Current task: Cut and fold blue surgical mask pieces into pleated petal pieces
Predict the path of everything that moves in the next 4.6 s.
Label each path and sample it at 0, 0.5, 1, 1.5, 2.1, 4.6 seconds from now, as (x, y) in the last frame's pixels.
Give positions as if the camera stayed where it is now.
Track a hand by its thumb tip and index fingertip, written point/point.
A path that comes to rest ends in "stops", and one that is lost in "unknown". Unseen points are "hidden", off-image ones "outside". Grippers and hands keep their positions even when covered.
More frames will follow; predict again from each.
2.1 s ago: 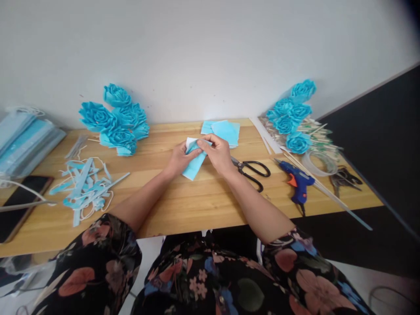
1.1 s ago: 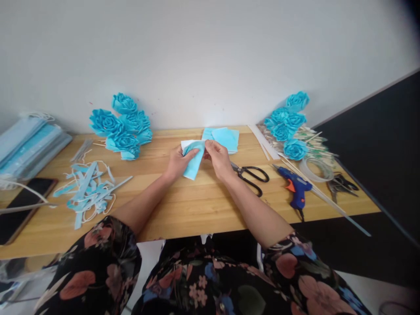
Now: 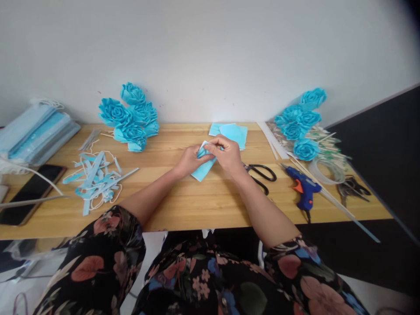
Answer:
blue surgical mask piece: (203, 163) (197, 149) (197, 149) (193, 146) (190, 143) hidden
black-handled scissors: (257, 174) (257, 174) (257, 174) (257, 174) (257, 174) (233, 174)
left hand: (215, 155)/(209, 155) (205, 141)/(201, 143) (204, 141)/(196, 147) (199, 137)/(191, 145) (192, 133)/(185, 142) unknown
right hand: (205, 144)/(207, 149) (214, 135)/(209, 145) (211, 136)/(209, 153) (202, 145)/(206, 159) (190, 164)/(196, 169) (225, 178)/(220, 161)

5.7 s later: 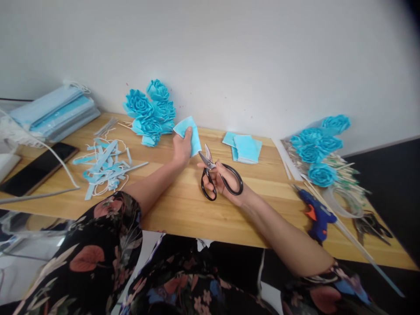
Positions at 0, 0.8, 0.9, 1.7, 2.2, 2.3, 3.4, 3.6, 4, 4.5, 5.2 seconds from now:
blue surgical mask piece: (189, 135) (194, 135) (194, 135) (194, 136) (193, 135) (192, 135) (200, 141) stops
left hand: (192, 125)/(191, 131) (195, 127)/(194, 135) (196, 127)/(195, 133) (197, 127)/(194, 136) (196, 125)/(193, 134) (196, 125)/(193, 134) (205, 131)/(201, 142) stops
right hand: (216, 160)/(198, 165) (216, 155)/(198, 160) (217, 155)/(199, 160) (216, 157)/(198, 162) (217, 157)/(198, 163) (221, 155)/(198, 161) (223, 152)/(204, 159) (223, 152)/(208, 164) (224, 152)/(208, 167) (224, 152)/(210, 167) (227, 150)/(206, 160)

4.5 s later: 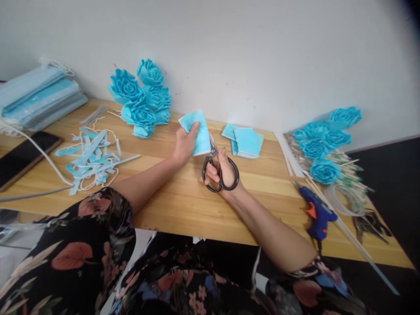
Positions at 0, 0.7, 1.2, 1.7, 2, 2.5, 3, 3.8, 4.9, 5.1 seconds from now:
blue surgical mask piece: (197, 131) (198, 132) (201, 136) (202, 137) (203, 138) (204, 138) (203, 136) (202, 135) stops
left hand: (200, 121)/(197, 130) (202, 121)/(199, 132) (206, 124)/(204, 133) (208, 126)/(203, 137) (209, 127)/(206, 136) (209, 126)/(207, 137) (206, 124)/(206, 136) (204, 124)/(208, 132) (210, 130)/(208, 130) (207, 128)/(205, 129)
right hand: (223, 145)/(207, 161) (227, 143)/(203, 154) (229, 142)/(209, 160) (229, 142)/(210, 161) (228, 140)/(211, 162) (229, 141)/(211, 161) (228, 142)/(213, 162) (223, 145)/(208, 149) (229, 143)/(207, 140) (229, 142)/(206, 141)

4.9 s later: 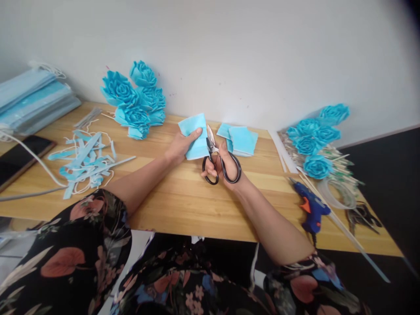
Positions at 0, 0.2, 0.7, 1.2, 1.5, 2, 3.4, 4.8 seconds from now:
right hand: (222, 141)/(201, 139) (222, 140)/(201, 141) (222, 140)/(202, 146) (221, 140)/(202, 150) (222, 139)/(206, 152) (224, 139)/(206, 147) (222, 142)/(202, 137) (223, 141)/(204, 138)

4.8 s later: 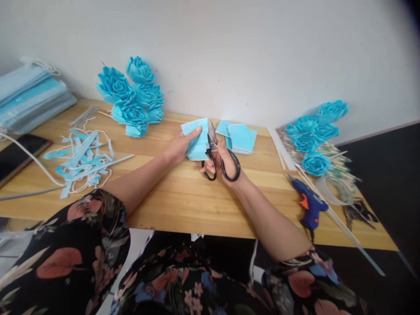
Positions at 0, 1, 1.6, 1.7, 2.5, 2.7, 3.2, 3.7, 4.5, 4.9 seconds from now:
blue surgical mask piece: (197, 139) (196, 138) (196, 137) (196, 138) (200, 140) (199, 140) (199, 141) (197, 139) (208, 151) (213, 132)
black-handled scissors: (216, 152) (215, 153) (217, 153) (217, 153) (220, 150) (220, 151) (221, 151) (227, 146) (256, 174) (256, 174)
left hand: (201, 127)/(203, 133) (200, 125)/(204, 132) (198, 124)/(202, 129) (199, 125)/(203, 130) (206, 133)/(208, 139) (206, 133)/(207, 137) (206, 132)/(206, 136) (202, 129)/(203, 132) (217, 144)/(213, 144) (212, 136)/(205, 143)
right hand: (222, 138)/(202, 136) (220, 139)/(201, 136) (221, 139)/(200, 139) (221, 139)/(201, 139) (226, 137)/(207, 134) (226, 137)/(207, 132) (225, 137)/(208, 130) (231, 135)/(214, 128) (234, 151)/(228, 134) (228, 116)/(231, 125)

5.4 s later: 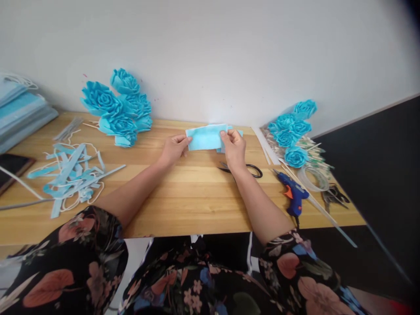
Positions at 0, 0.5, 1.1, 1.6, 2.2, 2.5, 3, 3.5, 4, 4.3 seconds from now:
blue surgical mask piece: (206, 137) (207, 137) (208, 138) (212, 137) (194, 143) (194, 145) (198, 149) (201, 152) (203, 139) (203, 138)
left hand: (195, 137)/(189, 146) (197, 137)/(197, 137) (197, 133)/(194, 141) (188, 130)/(187, 137) (192, 134)/(195, 139) (194, 135)/(194, 133) (202, 144)/(202, 141) (207, 149)/(204, 147) (195, 136)/(194, 137) (195, 134)/(194, 138)
right hand: (223, 130)/(223, 137) (226, 129)/(226, 142) (230, 127)/(227, 140) (229, 129)/(228, 141) (187, 158)/(188, 161) (216, 135)/(214, 130) (208, 140)/(209, 143) (208, 139)/(210, 145) (221, 132)/(221, 136) (223, 132)/(221, 138)

